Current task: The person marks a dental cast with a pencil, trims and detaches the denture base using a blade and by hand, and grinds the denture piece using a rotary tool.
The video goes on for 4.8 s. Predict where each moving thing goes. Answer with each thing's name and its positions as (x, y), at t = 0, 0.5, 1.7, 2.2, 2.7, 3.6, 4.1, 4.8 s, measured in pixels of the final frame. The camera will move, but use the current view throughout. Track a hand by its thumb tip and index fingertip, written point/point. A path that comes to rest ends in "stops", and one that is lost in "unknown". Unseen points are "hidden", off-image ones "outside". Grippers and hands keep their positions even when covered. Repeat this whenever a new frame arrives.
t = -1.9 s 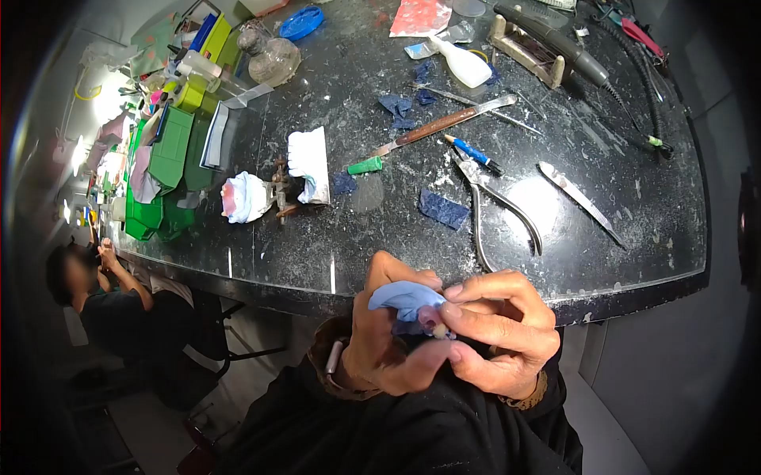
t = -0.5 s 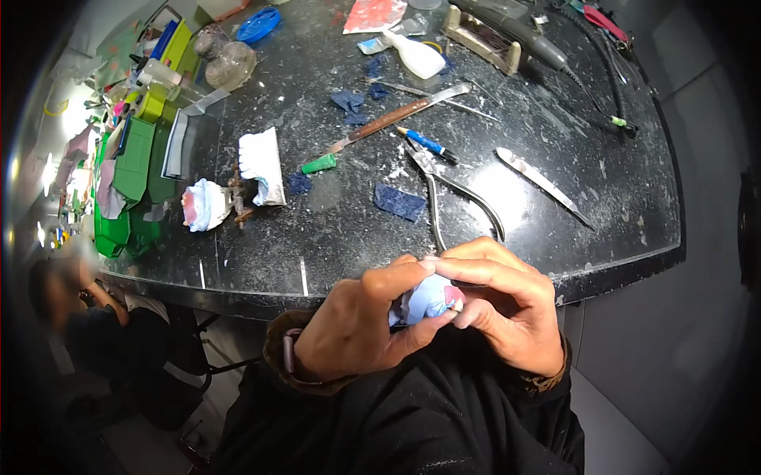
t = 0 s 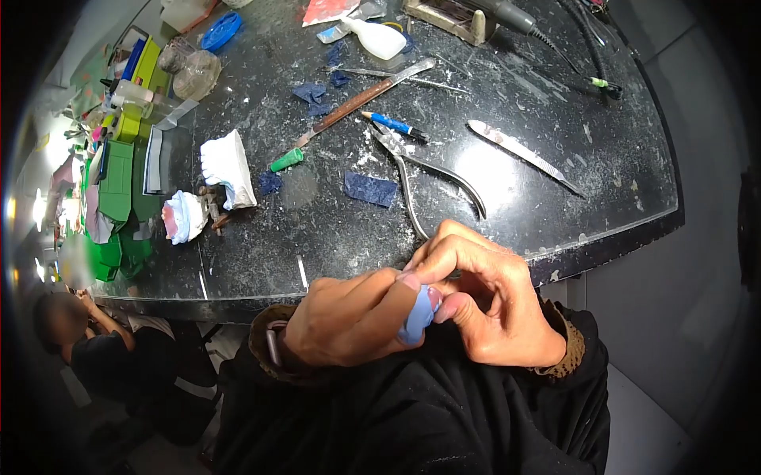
blue dental cast with pink partial denture: (419, 312) (362, 272) (365, 338) (362, 331) (359, 328) (359, 332) (436, 346) (435, 359)
left hand: (423, 315)/(421, 276) (357, 299)/(365, 266) (377, 357)/(408, 301) (381, 342)/(394, 313) (370, 333)/(381, 302) (365, 363)/(346, 344) (443, 360)/(441, 343) (428, 364)/(433, 354)
right hand: (434, 296)/(411, 286) (398, 312)/(384, 246) (399, 325)/(345, 320) (368, 347)/(338, 312) (380, 318)/(342, 315) (367, 358)/(356, 319) (626, 369)/(448, 330) (593, 394)/(435, 349)

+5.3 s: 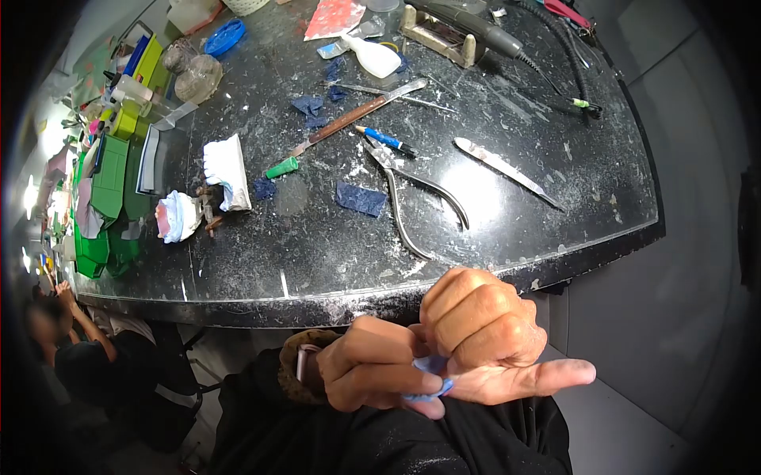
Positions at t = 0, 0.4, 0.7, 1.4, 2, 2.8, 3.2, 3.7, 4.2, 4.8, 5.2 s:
blue dental cast with pink partial denture: (432, 374) (419, 375) (418, 370) (443, 359) (439, 366) (424, 354) (408, 342) (335, 267) (286, 183) (294, 185) (297, 181)
short blue pencil: (386, 140) (386, 140) (386, 140) (386, 140) (386, 140) (386, 140) (386, 140) (386, 140) (397, 132) (436, 97) (432, 78)
left hand: (411, 401)/(431, 369) (446, 389)/(420, 370) (453, 370)/(415, 362) (436, 362)/(450, 387) (439, 371)/(443, 409) (414, 349)/(436, 387) (404, 330)/(429, 385) (368, 307)/(307, 194) (349, 222)/(250, 110) (358, 227)/(241, 128) (354, 222)/(257, 140)
right hand: (596, 386)/(447, 362) (587, 417)/(444, 364) (585, 396)/(429, 357) (591, 332)/(484, 353) (585, 343)/(507, 350) (568, 374)/(491, 275) (410, 401)/(386, 292) (412, 286)/(382, 208) (403, 133)/(395, 112) (407, 114)/(397, 71) (417, 87)/(407, 62)

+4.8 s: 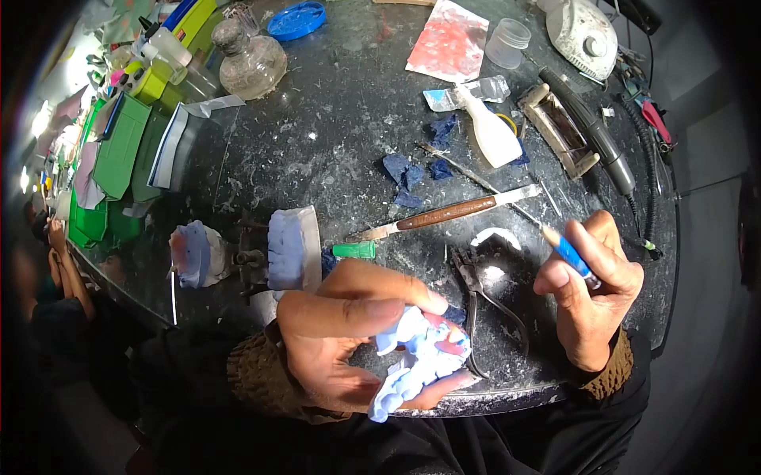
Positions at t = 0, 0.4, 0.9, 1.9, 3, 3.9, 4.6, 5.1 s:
short blue pencil: (571, 256) (574, 230) (588, 284) (516, 358) (508, 363) (508, 366) (509, 362) (499, 365)
left hand: (456, 378)/(379, 294) (460, 383)/(394, 305) (461, 379)/(405, 309) (467, 405)/(405, 289) (472, 402)/(428, 303) (463, 407)/(431, 306) (462, 412)/(426, 299) (468, 420)/(412, 298)
right hand: (544, 274)/(553, 217) (567, 252)/(566, 209) (563, 291)/(584, 270) (490, 375)/(499, 350) (486, 378)/(491, 351) (479, 375)/(493, 361) (487, 382)/(494, 358) (480, 386)/(482, 355)

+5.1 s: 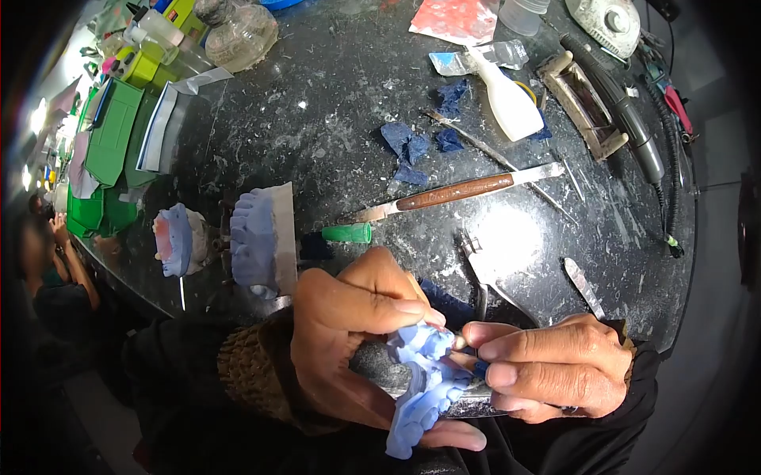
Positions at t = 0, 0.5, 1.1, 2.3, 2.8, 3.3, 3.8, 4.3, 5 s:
blue dental cast with pink partial denture: (426, 378) (428, 377) (450, 355) (447, 371) (423, 357) stops
short blue pencil: (511, 381) (509, 381) (571, 333) (556, 346) (557, 399) (516, 403) (507, 411) (516, 402) (521, 401)
left hand: (469, 441)/(408, 304) (463, 437)/(411, 303) (472, 397)/(440, 312) (459, 389)/(407, 341) (458, 358)/(403, 313) (460, 370)/(403, 336) (456, 377)/(413, 341) (462, 367)/(403, 333) (462, 357)/(412, 330)
right hand: (487, 404)/(492, 374) (487, 409)/(493, 372) (524, 372)/(547, 324) (465, 421)/(523, 375) (519, 435)/(533, 388) (479, 420)/(497, 402) (477, 427)/(485, 404) (483, 406)/(497, 393) (488, 402)/(504, 394)

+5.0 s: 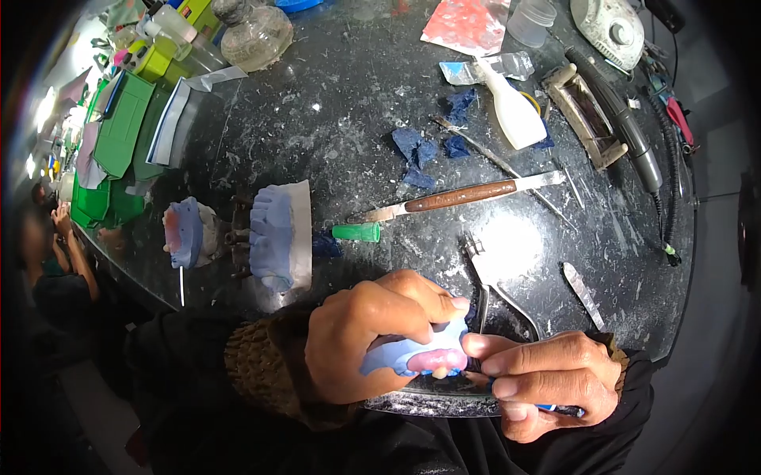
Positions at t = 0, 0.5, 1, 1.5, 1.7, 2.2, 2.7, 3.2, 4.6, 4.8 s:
blue dental cast with pink partial denture: (424, 354) (435, 326) (434, 309) (434, 309) (436, 310) (434, 312) (435, 312) (441, 314) (442, 316) (436, 318)
short blue pencil: (521, 393) (560, 350) (526, 341) (517, 333) (518, 330) (509, 336) (510, 335) (556, 314) (560, 320) (511, 360)
left hand: (464, 352)/(419, 322) (474, 386)/(460, 281) (464, 371)/(463, 267) (472, 374)/(458, 269) (471, 373)/(462, 269) (471, 374)/(464, 274) (471, 374)/(466, 272) (474, 383)/(463, 273) (470, 371)/(463, 277) (468, 373)/(461, 279)
right hand: (489, 394)/(504, 386) (512, 384)/(549, 349) (487, 370)/(504, 330) (493, 345)/(496, 322) (494, 342)/(502, 320) (487, 357)/(489, 328) (488, 355)/(492, 325) (556, 342)/(551, 304) (510, 348)/(538, 298) (486, 382)/(495, 347)

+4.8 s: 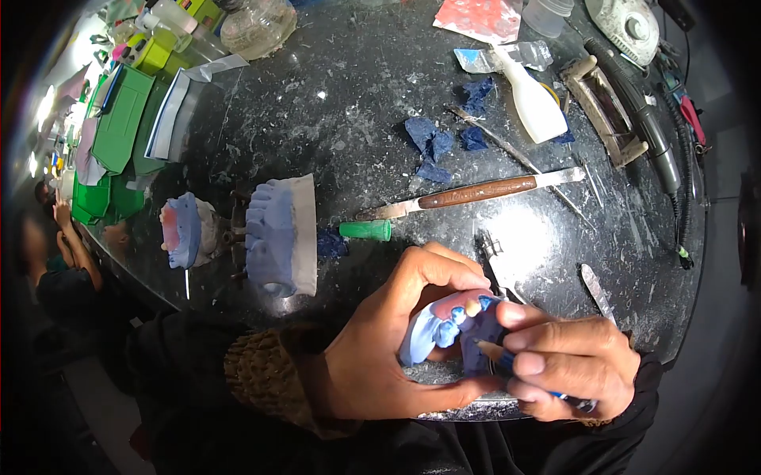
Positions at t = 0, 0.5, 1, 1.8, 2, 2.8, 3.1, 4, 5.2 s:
blue dental cast with pink partial denture: (452, 325) (447, 335) (448, 335) (450, 346) (449, 349) (450, 346) (450, 347) (450, 345) (488, 473)
short blue pencil: (533, 374) (512, 369) (508, 362) (536, 400) (523, 398) (510, 397) (512, 395) (568, 390) (530, 370)
left hand: (483, 382)/(480, 285) (493, 373)/(480, 292) (490, 376)/(481, 292) (493, 359)/(481, 309) (486, 350)/(478, 312) (480, 345)/(479, 312) (478, 337)/(479, 310) (470, 340)/(484, 308) outside/(501, 431)
right hand: (504, 395)/(517, 361) (484, 381)/(496, 363) (486, 379)/(497, 354) (503, 412)/(527, 392) (494, 406)/(513, 389) (482, 398)/(495, 386) (484, 402)/(502, 387) (537, 375)/(551, 357) (520, 415)/(482, 459)

